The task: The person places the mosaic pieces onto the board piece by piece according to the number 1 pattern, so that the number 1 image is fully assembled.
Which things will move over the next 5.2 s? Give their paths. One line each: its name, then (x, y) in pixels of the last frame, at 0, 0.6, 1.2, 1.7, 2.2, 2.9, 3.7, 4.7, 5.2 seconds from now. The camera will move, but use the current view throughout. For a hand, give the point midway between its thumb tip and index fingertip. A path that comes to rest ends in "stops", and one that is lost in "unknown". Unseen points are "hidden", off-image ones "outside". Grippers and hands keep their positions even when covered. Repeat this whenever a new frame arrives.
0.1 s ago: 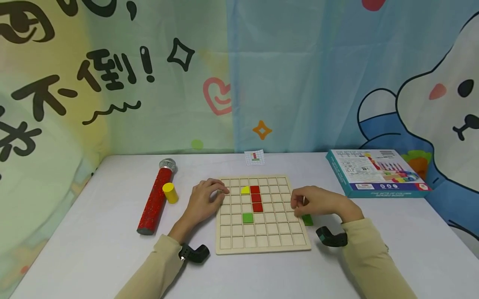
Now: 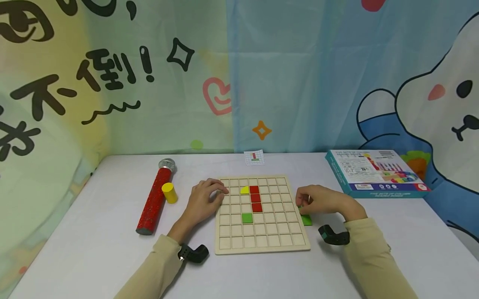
green square mosaic tile: (302, 211) (301, 201) (300, 195) (296, 195) (291, 196) (278, 202) (268, 208) (263, 213) (260, 217)
right hand: (303, 207) (306, 198) (303, 196) (298, 194) (294, 196) (281, 201) (272, 207) (266, 213) (263, 216)

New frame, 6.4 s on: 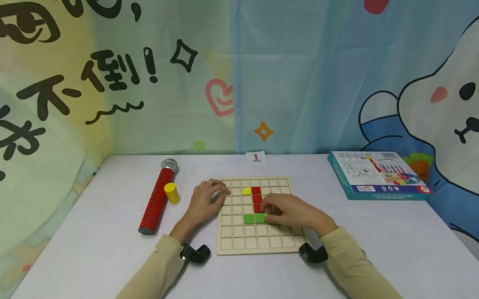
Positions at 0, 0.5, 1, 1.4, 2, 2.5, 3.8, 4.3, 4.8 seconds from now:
green square mosaic tile: (309, 223) (309, 223) (309, 223) (309, 223) (309, 223) (305, 206) (298, 198) (293, 200) (287, 203)
right hand: (268, 214) (269, 215) (270, 215) (272, 213) (311, 210) (311, 205) (304, 199) (299, 201) (293, 204)

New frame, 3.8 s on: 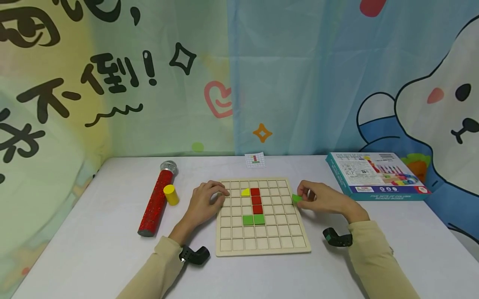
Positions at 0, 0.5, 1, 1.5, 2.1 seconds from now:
green square mosaic tile: (296, 199) (292, 201) (286, 204) (279, 210) (273, 217)
right hand: (302, 200) (298, 202) (292, 205) (286, 210) (280, 216)

